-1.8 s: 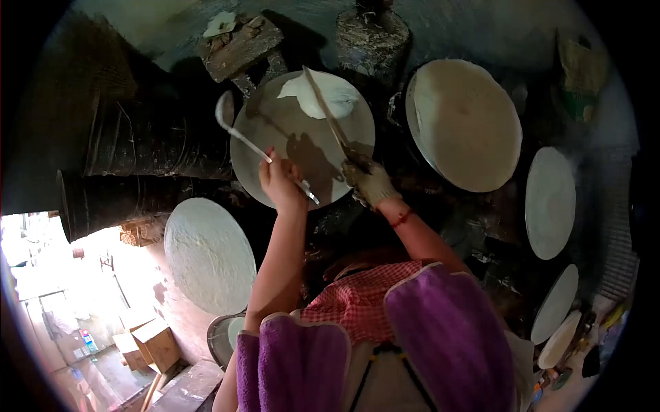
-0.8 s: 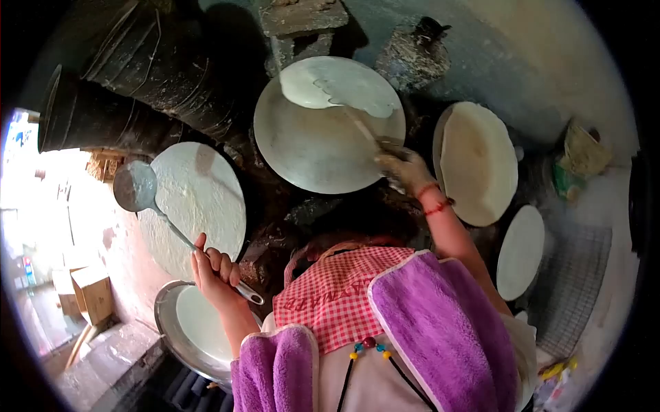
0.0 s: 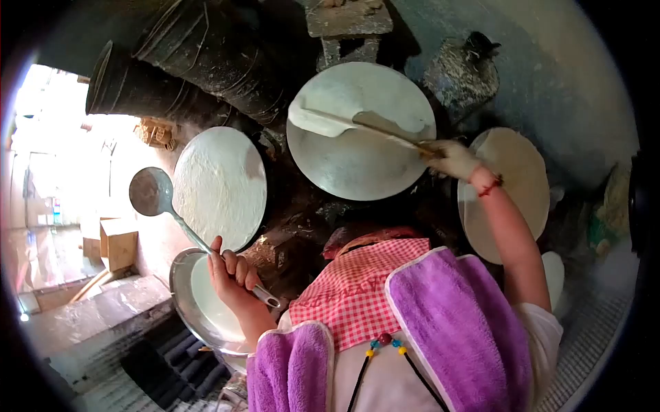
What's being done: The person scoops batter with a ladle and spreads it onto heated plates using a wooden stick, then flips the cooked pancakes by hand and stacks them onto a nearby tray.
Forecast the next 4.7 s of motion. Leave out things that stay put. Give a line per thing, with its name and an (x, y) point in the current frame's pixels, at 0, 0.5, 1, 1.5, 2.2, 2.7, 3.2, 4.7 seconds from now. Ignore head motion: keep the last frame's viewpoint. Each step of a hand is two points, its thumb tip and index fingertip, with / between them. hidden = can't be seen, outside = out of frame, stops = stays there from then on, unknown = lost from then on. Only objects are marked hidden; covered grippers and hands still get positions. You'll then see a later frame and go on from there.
metal ladle: (189, 231) (209, 188) (272, 174) (336, 217) (196, 271) (203, 274) (238, 263) (344, 234)
flat wooden spreading stick: (363, 128) (374, 93) (359, 136) (418, 206) (356, 200) (383, 195) (405, 145) (362, 188)
left hand: (212, 256)/(218, 238) (226, 219)/(233, 207) (277, 219)/(265, 197) (317, 262)/(317, 237) (210, 289)/(215, 275) (219, 295)/(224, 277) (253, 288)/(260, 270) (353, 237)/(360, 235)
right hand: (429, 164)/(418, 146) (425, 132)/(421, 121) (409, 164)/(404, 148) (409, 266)/(413, 256) (364, 251)/(360, 256) (404, 241)/(412, 233) (414, 197)/(413, 184) (385, 232)/(383, 222)

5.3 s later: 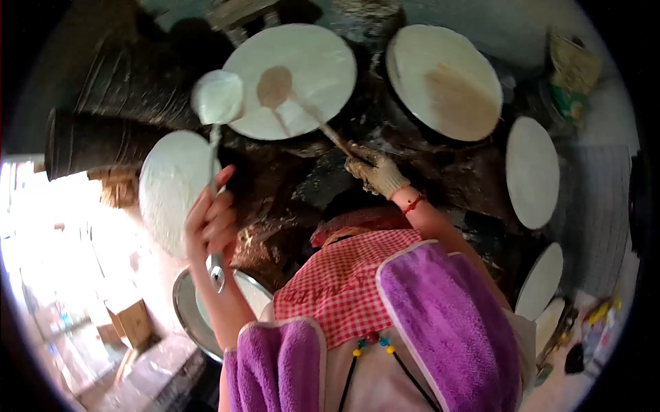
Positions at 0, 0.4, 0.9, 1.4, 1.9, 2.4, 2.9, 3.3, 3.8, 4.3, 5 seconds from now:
metal ladle: (214, 160) (262, 91) (367, 109) (336, 142) (356, 184) (484, 281) (534, 308) (544, 302) (503, 143) (488, 100) (348, 107)
flat wooden spreading stick: (322, 126) (403, 84) (526, 71) (522, 58) (603, 197) (582, 364) (566, 307) (554, 320) (519, 176) (504, 120) (492, 105)
thin round pancake: (447, 81) (447, 81) (447, 81) (454, 78) (526, 183) (560, 338) (545, 333) stops
left hand: (203, 193)/(228, 170) (225, 119)/(267, 106) (346, 133)/(373, 122) (316, 179)/(342, 156) (332, 209)/(356, 197) (468, 295)/(481, 292) (532, 319)/(531, 314) (539, 320)/(540, 312) (494, 172)/(501, 153) (486, 101)/(488, 107) (359, 144)/(360, 141)
right hand: (351, 162)/(346, 147) (421, 158)/(420, 146) (500, 90)/(502, 86) (505, 81)/(509, 84) (577, 211)/(575, 205) (576, 359)/(579, 359) (540, 340)/(544, 337) (538, 333)/(544, 329) (505, 239)/(508, 222) (496, 177)/(498, 167) (484, 139)/(490, 131)

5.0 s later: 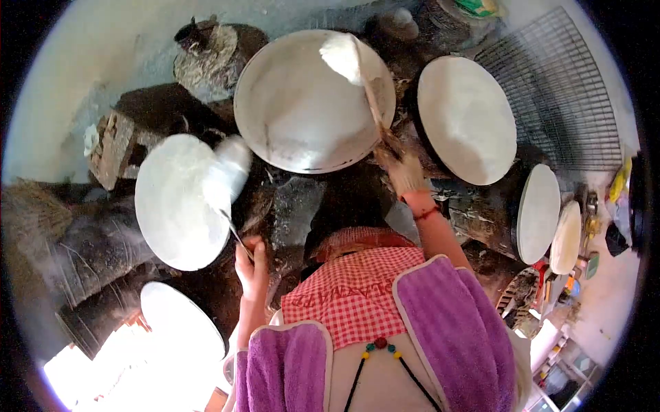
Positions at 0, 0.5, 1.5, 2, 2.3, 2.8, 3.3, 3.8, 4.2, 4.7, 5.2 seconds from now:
metal ladle: (229, 219) hidden hidden hidden hidden (357, 209) (213, 233) (212, 303) (207, 321) (193, 296) (226, 177)
flat wooden spreading stick: (370, 98) (364, 105) (370, 115) (353, 86) (329, 73) (336, 79) (296, 88) (346, 73) (295, 96) (312, 58) (309, 87)
left hand: (257, 245)/(257, 241) (277, 243)/(279, 236) (289, 222)/(287, 211) (345, 181)/(342, 172) (344, 176)/(342, 167) (325, 229)/(332, 220) (250, 260)/(241, 249) (257, 296)/(247, 287) (247, 311)/(236, 303) (230, 291)/(222, 282) (249, 223)/(228, 205)
right hand: (379, 147)/(384, 128) (373, 135)/(380, 119) (380, 135)/(383, 125) (376, 120)/(375, 112) (365, 127)/(368, 118) (360, 122)/(362, 113) (334, 132)/(334, 124) (372, 105)/(366, 97) (364, 121)/(346, 106) (368, 85)/(359, 75) (364, 105)/(355, 92)

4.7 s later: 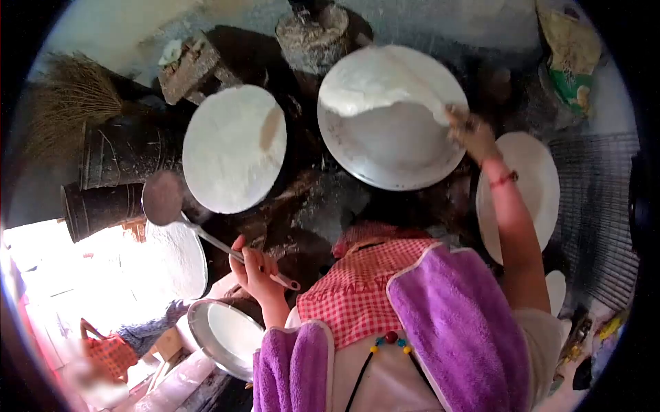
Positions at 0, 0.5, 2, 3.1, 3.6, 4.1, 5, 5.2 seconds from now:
metal ladle: (209, 238) (290, 150) (219, 278) (232, 278) (220, 267) (250, 272) (383, 225) (389, 195)
flat wooden spreading stick: (412, 80) (398, 105) (437, 161) (459, 181) (412, 156) (412, 156) (400, 186) (416, 139)
left hand: (246, 249)/(242, 238) (291, 199)/(281, 175) (227, 290)/(237, 277) (246, 296)/(254, 282) (238, 284)/(242, 271) (268, 287)/(270, 273) (390, 227)/(396, 228) (400, 199)/(402, 202)
right hand: (450, 129)/(446, 116) (437, 145)/(435, 129) (443, 241)/(448, 216) (443, 208)/(443, 202) (409, 199)/(414, 186) (430, 214)/(434, 199) (416, 229)/(411, 219) (429, 189)/(422, 178)

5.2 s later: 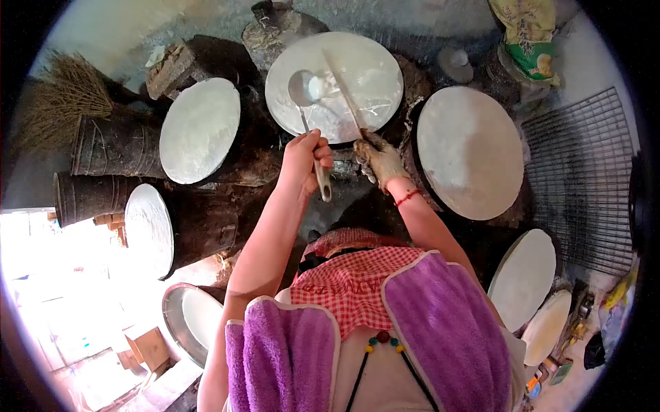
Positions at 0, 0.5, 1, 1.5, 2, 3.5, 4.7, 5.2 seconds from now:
metal ladle: (307, 129) (315, 150) (285, 185) (201, 304) (184, 360) (172, 345) (203, 325) (388, 366)
flat wooden spreading stick: (344, 96) (347, 109) (344, 144) (298, 177) (132, 224) (118, 187) (396, 189) (529, 286)
thin round pancake: (148, 231) (148, 231) (148, 231) (148, 231) (148, 231) (155, 229) (306, 228) (560, 363)
left hand: (318, 131)/(321, 134) (328, 155)/(331, 155) (270, 198)/(293, 192) (207, 316)/(209, 312) (194, 368)/(188, 362) (178, 359)/(172, 346) (207, 337)/(214, 329) (370, 373)/(396, 368)
right hand: (364, 139)/(358, 133) (367, 160)/(361, 157) (359, 191)/(361, 176) (348, 213)/(342, 193) (164, 258)/(164, 250) (140, 190)/(137, 186) (362, 241)/(371, 225) unknown

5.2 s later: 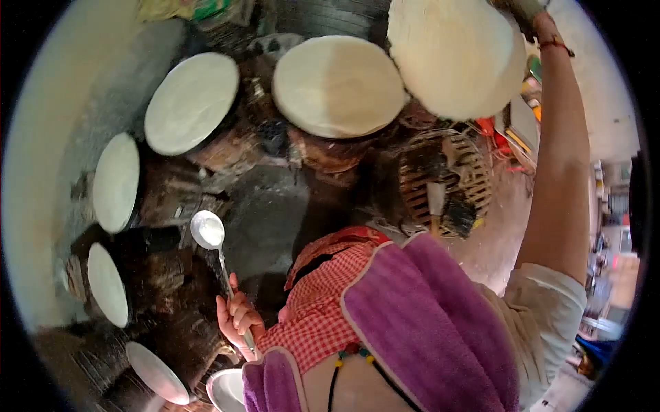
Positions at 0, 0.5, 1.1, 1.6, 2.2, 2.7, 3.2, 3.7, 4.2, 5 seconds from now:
metal ladle: (226, 276) (250, 210) (311, 156) (294, 155) (242, 180) (219, 396) outside outside outside outside
flat wooden spreading stick: (257, 99) (396, 52) (285, 162) (282, 181) (238, 206) (228, 391) outside outside outside outside
thin round pancake: (456, 49) (444, 75) (440, 80) (440, 80) (440, 80) (440, 80) hidden hidden hidden hidden
dark wiping pad: (459, 215) (459, 215) (459, 215) (451, 219) (489, 204) (197, 177) (163, 359) (139, 359) (181, 380) (189, 401)
left hand: (222, 294)/(237, 271) (232, 245)/(260, 219) (283, 179)/(296, 178) (256, 163)/(281, 159) (215, 207)/(231, 192) (230, 408)/(219, 403) outside outside outside outside
right hand: (498, 2)/outside (442, 89)/(440, 79) (354, 200)/(338, 166) (461, 241)/(457, 232) (512, 217)/(505, 202) (224, 175)/(186, 164) (172, 365)/(165, 356) (141, 362)/(135, 358) (189, 376)/(187, 382) (188, 398)/(189, 399)

